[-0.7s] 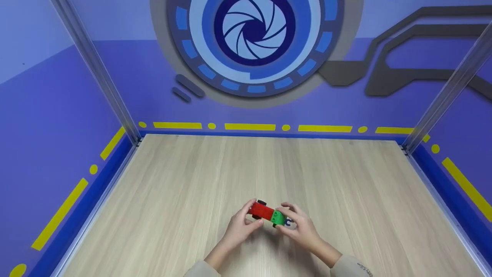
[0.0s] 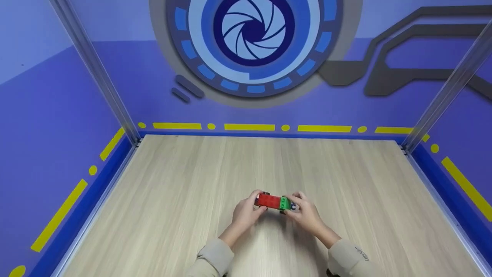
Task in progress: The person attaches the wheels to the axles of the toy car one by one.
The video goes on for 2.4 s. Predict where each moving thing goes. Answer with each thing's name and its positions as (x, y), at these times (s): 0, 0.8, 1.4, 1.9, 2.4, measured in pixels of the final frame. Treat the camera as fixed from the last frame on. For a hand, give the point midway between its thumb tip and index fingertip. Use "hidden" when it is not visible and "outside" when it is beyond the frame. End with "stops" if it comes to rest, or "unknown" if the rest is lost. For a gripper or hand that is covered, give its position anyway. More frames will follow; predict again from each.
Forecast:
right hand: (287, 206) (293, 202) (292, 202) (292, 202) (297, 204)

